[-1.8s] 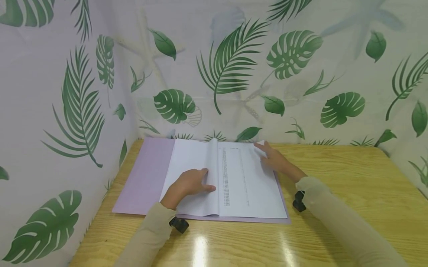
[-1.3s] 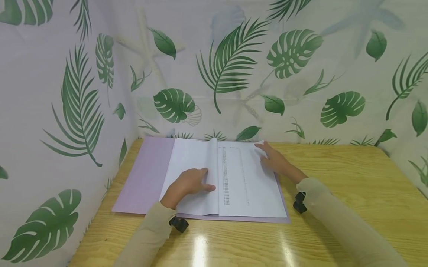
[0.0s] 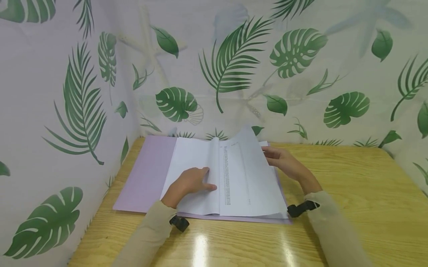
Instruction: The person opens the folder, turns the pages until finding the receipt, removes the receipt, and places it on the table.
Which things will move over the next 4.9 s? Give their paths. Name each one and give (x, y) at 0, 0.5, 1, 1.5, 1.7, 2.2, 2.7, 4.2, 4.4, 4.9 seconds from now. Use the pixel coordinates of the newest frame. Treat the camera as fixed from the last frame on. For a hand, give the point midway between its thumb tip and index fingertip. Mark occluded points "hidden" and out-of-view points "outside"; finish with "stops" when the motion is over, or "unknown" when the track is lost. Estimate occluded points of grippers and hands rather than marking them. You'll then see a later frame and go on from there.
white printed page: (247, 175) (240, 174) (237, 173) (229, 172) (227, 172) (226, 172) (222, 174) (198, 175) stops
left hand: (219, 174) (219, 174) (219, 174) (218, 168) (215, 160) (230, 166) (230, 169) (218, 173) stops
right hand: (263, 152) (250, 157) (246, 158) (241, 163) (241, 162) (240, 161) (236, 162) (250, 152) (256, 148) (269, 141)

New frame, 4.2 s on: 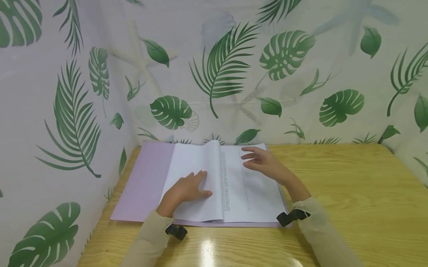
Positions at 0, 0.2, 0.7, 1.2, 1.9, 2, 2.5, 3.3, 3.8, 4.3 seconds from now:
right hand: (246, 155) (252, 151) (265, 143) (269, 146) (265, 149) (265, 149) (266, 145) (268, 156) (266, 156) (253, 161)

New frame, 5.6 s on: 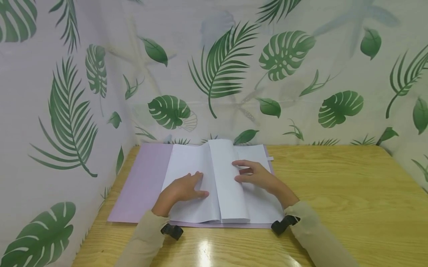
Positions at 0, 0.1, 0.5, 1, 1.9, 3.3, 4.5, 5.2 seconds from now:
white printed page: (229, 179) (228, 179) (226, 178) (223, 178) (206, 178) (192, 182) stops
white printed page: (257, 187) (257, 187) (257, 187) (257, 187) (257, 187) (257, 187) (243, 185) (245, 183)
left hand: (213, 179) (213, 178) (213, 174) (219, 163) (225, 170) (216, 178) unknown
right hand: (239, 168) (238, 168) (238, 166) (236, 165) (234, 163) (265, 143) (263, 150) (264, 147)

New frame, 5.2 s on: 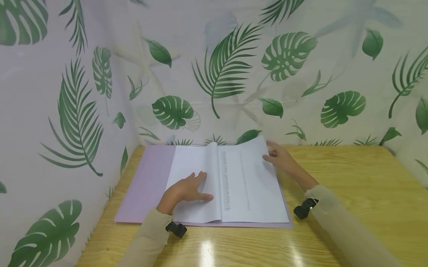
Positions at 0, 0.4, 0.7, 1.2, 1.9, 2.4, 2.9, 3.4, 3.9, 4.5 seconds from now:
white printed page: (249, 180) (249, 180) (248, 180) (243, 181) (241, 178) (236, 178) (234, 178) (231, 178) (218, 178) (205, 177)
right hand: (267, 147) (269, 153) (266, 154) (256, 162) (248, 166) (244, 169) (242, 169) (240, 168) stops

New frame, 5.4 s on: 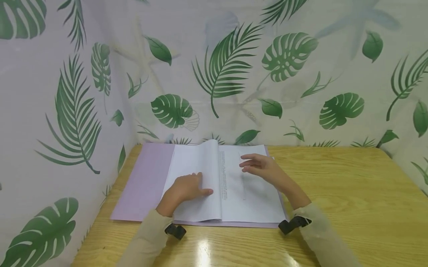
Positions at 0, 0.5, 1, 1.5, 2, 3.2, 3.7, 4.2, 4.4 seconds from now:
white printed page: (249, 183) (249, 183) (249, 183) (249, 183) (249, 183) (239, 182) (247, 179) (250, 176) (249, 175)
right hand: (247, 162) (256, 153) (266, 144) (270, 149) (267, 152) (269, 148) (267, 150) (265, 154) (264, 157)

